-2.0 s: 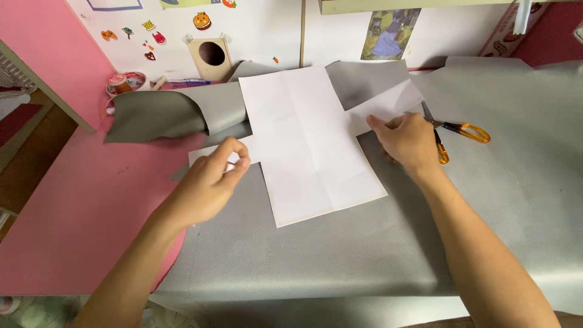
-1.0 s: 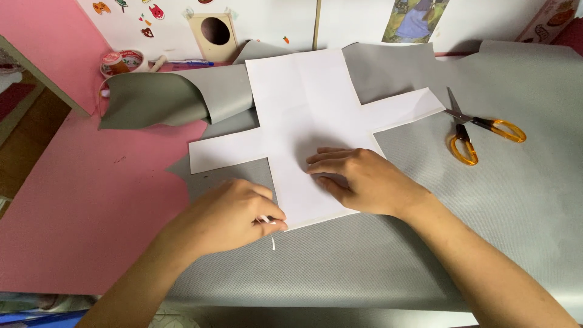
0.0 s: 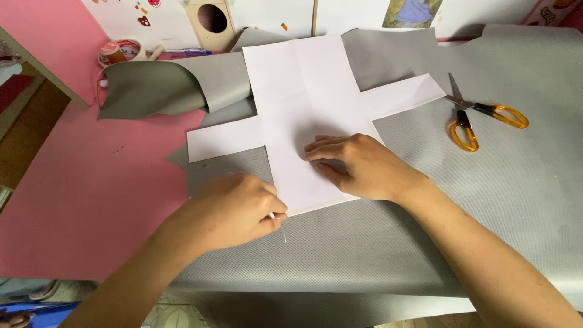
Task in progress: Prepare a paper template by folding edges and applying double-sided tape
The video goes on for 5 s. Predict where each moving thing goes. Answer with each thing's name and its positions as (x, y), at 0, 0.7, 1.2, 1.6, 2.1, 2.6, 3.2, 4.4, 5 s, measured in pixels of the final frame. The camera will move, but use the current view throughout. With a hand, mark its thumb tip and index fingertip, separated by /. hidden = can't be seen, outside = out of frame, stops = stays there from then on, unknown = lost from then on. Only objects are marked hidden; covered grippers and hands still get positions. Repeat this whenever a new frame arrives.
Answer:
cross-shaped white paper template: (314, 118) (314, 118) (314, 118) (314, 118) (314, 118) (314, 118) (351, 147) stops
bunch of white tape backing strips: (273, 218) (262, 225) (248, 167) (167, 121) (256, 229) (257, 263) (199, 149) (280, 167) (279, 170)
left hand: (276, 221)/(261, 223) (256, 208)/(255, 220) (259, 174)/(262, 164) (166, 65)/(164, 73) (258, 223)/(285, 214) (273, 273)/(275, 240) (205, 103)/(221, 139) (291, 181)/(290, 177) (290, 180)/(289, 178)
right hand: (318, 166)/(305, 162) (318, 172)/(308, 166) (314, 170)/(307, 167) (317, 170)/(308, 168) (317, 170)/(307, 167) (315, 170)/(307, 169) (334, 149)/(341, 149) (338, 157)/(336, 146) (339, 158)/(336, 145)

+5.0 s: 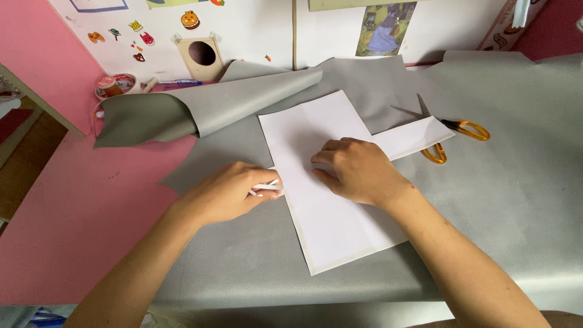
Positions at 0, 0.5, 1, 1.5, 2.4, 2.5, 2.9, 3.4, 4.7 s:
bunch of white tape backing strips: (264, 188) (265, 187) (267, 184) (271, 184) (152, 176) (179, 182) (253, 167) (276, 147) (269, 140)
left hand: (275, 197)/(274, 195) (273, 197)/(278, 190) (275, 200)/(280, 187) (277, 196)/(275, 196) (167, 179)/(170, 182) (194, 190)/(195, 187) (253, 175)/(241, 185) (266, 162)/(260, 158) (270, 161)/(256, 162)

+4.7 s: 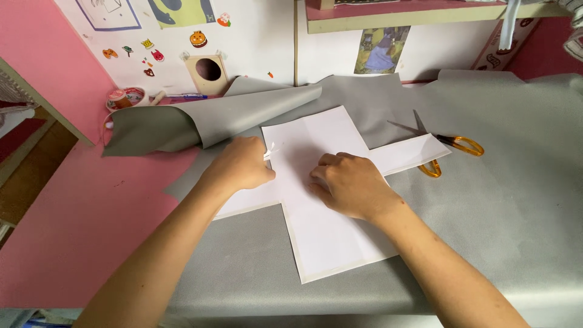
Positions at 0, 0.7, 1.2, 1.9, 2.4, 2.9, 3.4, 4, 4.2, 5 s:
bunch of white tape backing strips: (269, 153) (120, 180) (179, 170) (284, 173) (286, 167) (284, 167) (284, 170) (279, 177) (277, 181) (269, 152)
left hand: (269, 172)/(256, 174) (138, 153)/(137, 154) (196, 143)/(190, 145) (272, 178)/(269, 175) (274, 172)/(275, 170) (271, 171)/(271, 174) (271, 174)/(270, 177) (268, 179)/(267, 182) (268, 179)/(264, 181) (274, 158)/(268, 155)

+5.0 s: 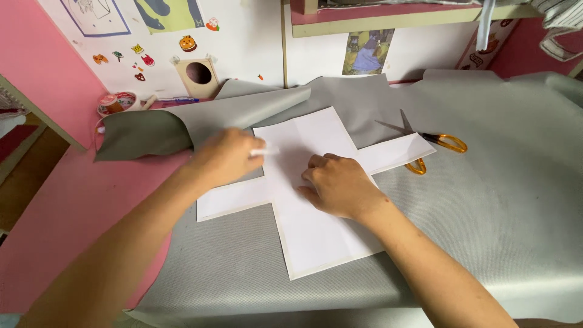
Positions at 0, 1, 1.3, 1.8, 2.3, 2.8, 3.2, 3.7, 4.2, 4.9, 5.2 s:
cross-shaped white paper template: (317, 175) (317, 175) (317, 175) (316, 178) (302, 205) stops
bunch of white tape backing strips: (259, 152) (265, 190) (269, 191) (134, 87) (219, 119) (347, 176) (351, 178) (354, 184) (352, 185) (346, 201) (348, 174)
left hand: (263, 158)/(258, 156) (252, 181)/(247, 187) (254, 177)/(250, 185) (148, 61)/(150, 59) (232, 88)/(233, 87) (347, 183)/(337, 183) (345, 183)/(343, 181) (345, 188)/(347, 182) (342, 189)/(345, 183) (330, 184)/(328, 192) (347, 178)/(345, 175)
right hand: (304, 191)/(308, 181) (304, 193)/(308, 183) (303, 193)/(308, 182) (304, 196)/(307, 185) (301, 194)/(293, 190) (354, 186)/(357, 173) (356, 202)/(358, 173) (361, 202)/(359, 170) stops

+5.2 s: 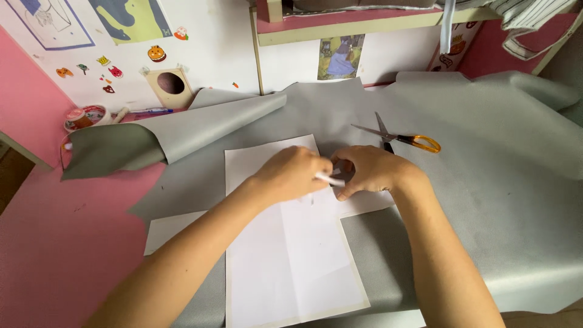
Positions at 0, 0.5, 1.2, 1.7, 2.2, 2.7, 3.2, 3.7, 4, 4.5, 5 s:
cross-shaped white paper template: (281, 215) (281, 215) (259, 236) (260, 236) (260, 236) (260, 236) (258, 239) stops
bunch of white tape backing strips: (324, 179) (195, 62) (279, 146) (263, 144) (267, 151) (285, 166) (281, 139) (286, 143) (298, 141) stops
left hand: (323, 184)/(322, 180) (190, 27)/(191, 30) (290, 159)/(296, 143) (282, 140)/(284, 138) (282, 150)/(268, 169) (276, 176)/(286, 165) (286, 148)/(283, 150) (291, 154)/(284, 154) (293, 156)/(287, 148) (292, 150)/(291, 144) (290, 152)/(290, 146)
right hand: (337, 204)/(333, 171) (342, 208)/(327, 176) (319, 169)/(320, 154) (316, 171)/(316, 159) (316, 172)/(316, 162) (314, 171)/(314, 161) (315, 174)/(314, 161) (315, 173)/(313, 160) (314, 174)/(312, 161) (315, 174)/(313, 162) (316, 161)/(317, 154)

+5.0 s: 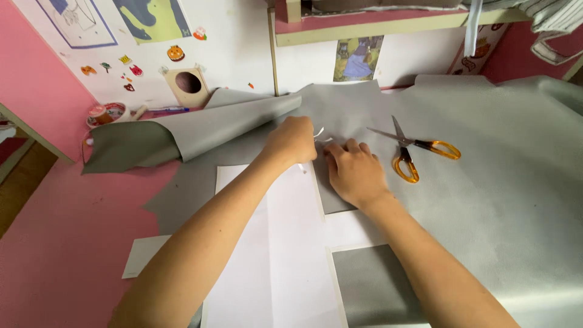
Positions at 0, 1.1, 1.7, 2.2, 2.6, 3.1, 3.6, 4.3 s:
bunch of white tape backing strips: (315, 138) (308, 139) (322, 148) (125, 134) (57, 169) (254, 172) (326, 170) (299, 158)
left hand: (303, 151)/(304, 145) (311, 157)/(297, 148) (308, 158)/(306, 153) (124, 118)/(111, 137) (55, 139)/(67, 142) (248, 127)/(256, 131) (326, 189)/(325, 179) (293, 202)/(304, 150)
right hand: (329, 161)/(330, 154) (331, 160)/(328, 152) (328, 162)/(332, 154) (331, 161)/(332, 150) (330, 151)/(327, 149) (294, 136)/(260, 151) (343, 148)/(323, 167) (319, 126)/(295, 142)

